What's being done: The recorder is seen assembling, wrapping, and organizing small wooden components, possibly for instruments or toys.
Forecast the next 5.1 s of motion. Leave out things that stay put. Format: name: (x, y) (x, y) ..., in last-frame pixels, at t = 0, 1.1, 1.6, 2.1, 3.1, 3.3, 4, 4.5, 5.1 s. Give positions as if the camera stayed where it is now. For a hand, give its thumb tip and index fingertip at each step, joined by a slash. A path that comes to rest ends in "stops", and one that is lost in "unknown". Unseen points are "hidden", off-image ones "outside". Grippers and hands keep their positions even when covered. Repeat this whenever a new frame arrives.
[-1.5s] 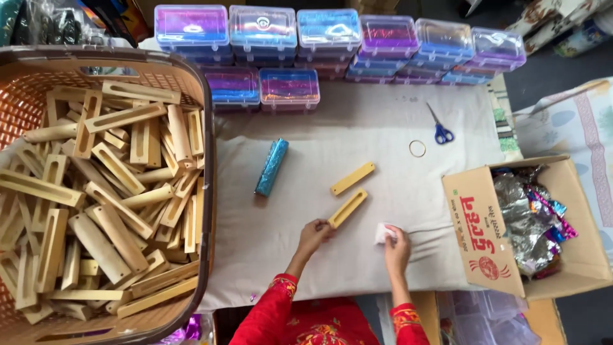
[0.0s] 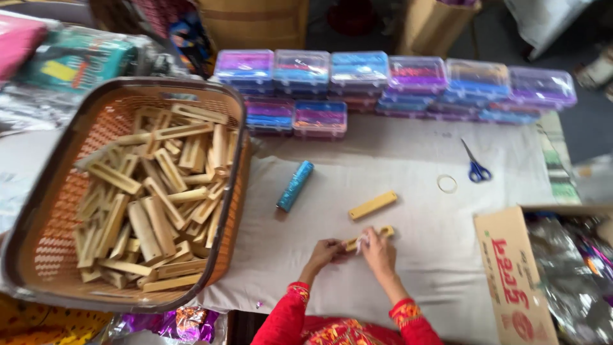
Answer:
slotted wooden block: (369, 239) (375, 221) (369, 230) stops
small white cloth: (363, 241) (397, 246) (376, 225) (361, 232) (374, 224) (359, 232) (361, 235) (353, 234) (371, 227)
left hand: (344, 243)/(345, 246) (358, 234)/(354, 219) (350, 242)/(349, 238) (348, 241)/(349, 238) (347, 236)/(350, 237) stops
right hand: (362, 239)/(366, 232) (397, 245)/(402, 240) (378, 236)/(373, 225) (363, 243)/(355, 232) (371, 239)/(365, 227) (365, 248)/(354, 234) (369, 250)/(358, 238) (356, 250)/(349, 240) (370, 239)/(367, 224)

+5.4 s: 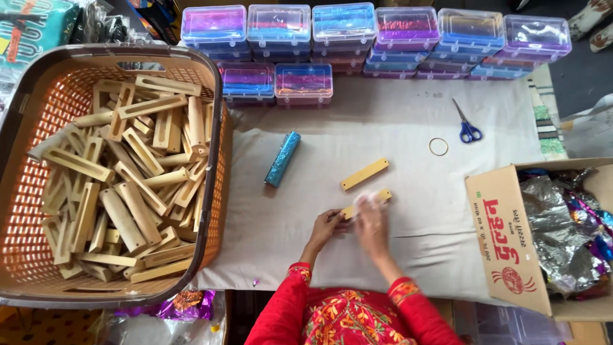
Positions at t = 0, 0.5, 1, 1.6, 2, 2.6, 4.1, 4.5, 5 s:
small white cloth: (366, 201) (378, 201) (386, 195) (374, 200) (379, 190) (380, 188) (395, 208) (401, 211) (360, 205)
right hand: (357, 217)/(361, 200) (377, 214)/(372, 204) (384, 206)/(379, 194) (375, 214)/(366, 199) (378, 200)/(372, 186) (378, 196)/(372, 183) (399, 218)/(393, 206) (402, 222)/(399, 211) (367, 215)/(359, 203)

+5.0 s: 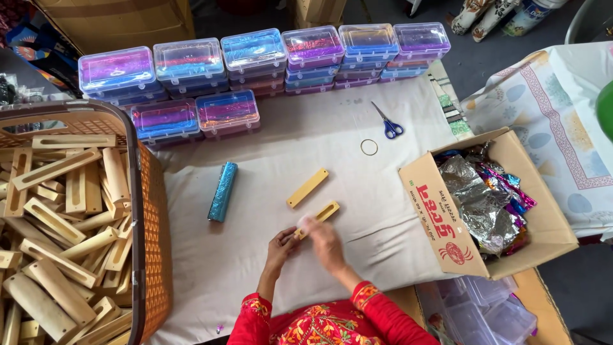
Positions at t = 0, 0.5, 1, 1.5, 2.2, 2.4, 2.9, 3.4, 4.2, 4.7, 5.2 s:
small white cloth: (306, 224) (314, 221) (323, 215) (320, 222) (301, 232) (330, 207) (327, 211) (318, 223) (304, 227) (316, 226) (322, 218)
right hand: (315, 233)/(305, 223) (323, 233)/(308, 220) (324, 228)/(318, 217) (323, 227)/(320, 222) (312, 246)/(293, 233) (334, 220)/(322, 206) (332, 221)/(322, 211) (321, 229)/(313, 223) (317, 239)/(302, 227) (321, 234)/(311, 226) (328, 226)/(320, 217)

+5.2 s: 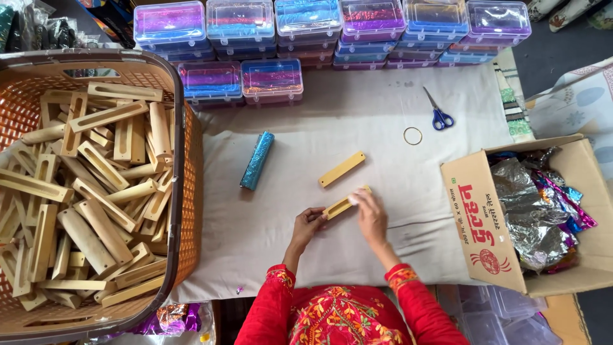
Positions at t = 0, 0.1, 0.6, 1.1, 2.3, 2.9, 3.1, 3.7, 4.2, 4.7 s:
small white cloth: (356, 197) (330, 208) (337, 208) (379, 197) (368, 188) (368, 187) (381, 193) (362, 192) (366, 189) (368, 184)
left hand: (325, 214)/(325, 208) (322, 215)/(324, 208) (323, 215)/(324, 208) (325, 215)/(322, 207) (330, 225)/(326, 217) (332, 223)/(327, 216) (326, 215)/(323, 209) stops
right hand: (361, 206)/(354, 196) (343, 215)/(337, 203) (346, 215)/(342, 197) (379, 213)/(376, 195) (372, 204)/(364, 188) (374, 201)/(368, 182) (383, 204)/(383, 186) (365, 205)/(359, 188) (363, 205)/(356, 187) (372, 202)/(361, 182)

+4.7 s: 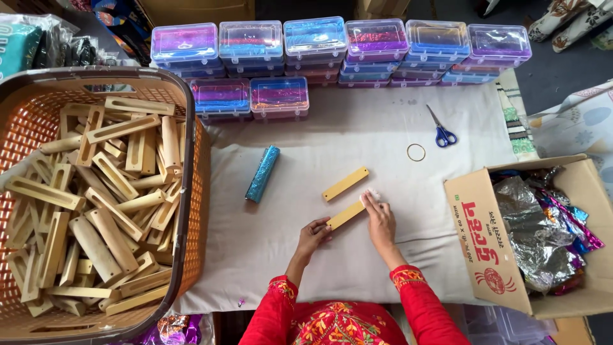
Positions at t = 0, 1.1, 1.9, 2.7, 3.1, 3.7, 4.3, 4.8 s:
small white cloth: (370, 196) (370, 198) (370, 203) (378, 200) (347, 212) (348, 219) (337, 218) (340, 216)
right hand: (374, 214)/(363, 194) (373, 214)/(365, 194) (367, 222)/(360, 203) (380, 213)/(377, 195) (346, 225)/(345, 213) (349, 224)/(345, 217) (345, 234)/(339, 217) (345, 230)/(337, 214)

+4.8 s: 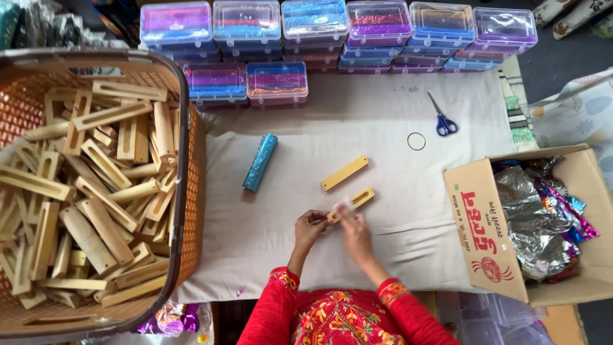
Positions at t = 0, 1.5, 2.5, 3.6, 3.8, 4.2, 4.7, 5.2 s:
small white cloth: (342, 208) (379, 201) (349, 212) (336, 212) (353, 198) (339, 207) (373, 195) (351, 212)
left hand: (330, 219)/(326, 214) (322, 222)/(326, 215) (343, 229)/(338, 216) (331, 226)/(328, 212) (330, 224)/(326, 213) (326, 221)/(322, 210) (331, 222)/(328, 214) (331, 230)/(327, 216)
right hand: (347, 222)/(339, 206) (381, 216)/(378, 201) (356, 229)/(347, 215) (345, 228)/(328, 212) (359, 217)/(347, 198) (349, 227)/(335, 210) (376, 211)/(367, 197) (355, 223)/(344, 214)

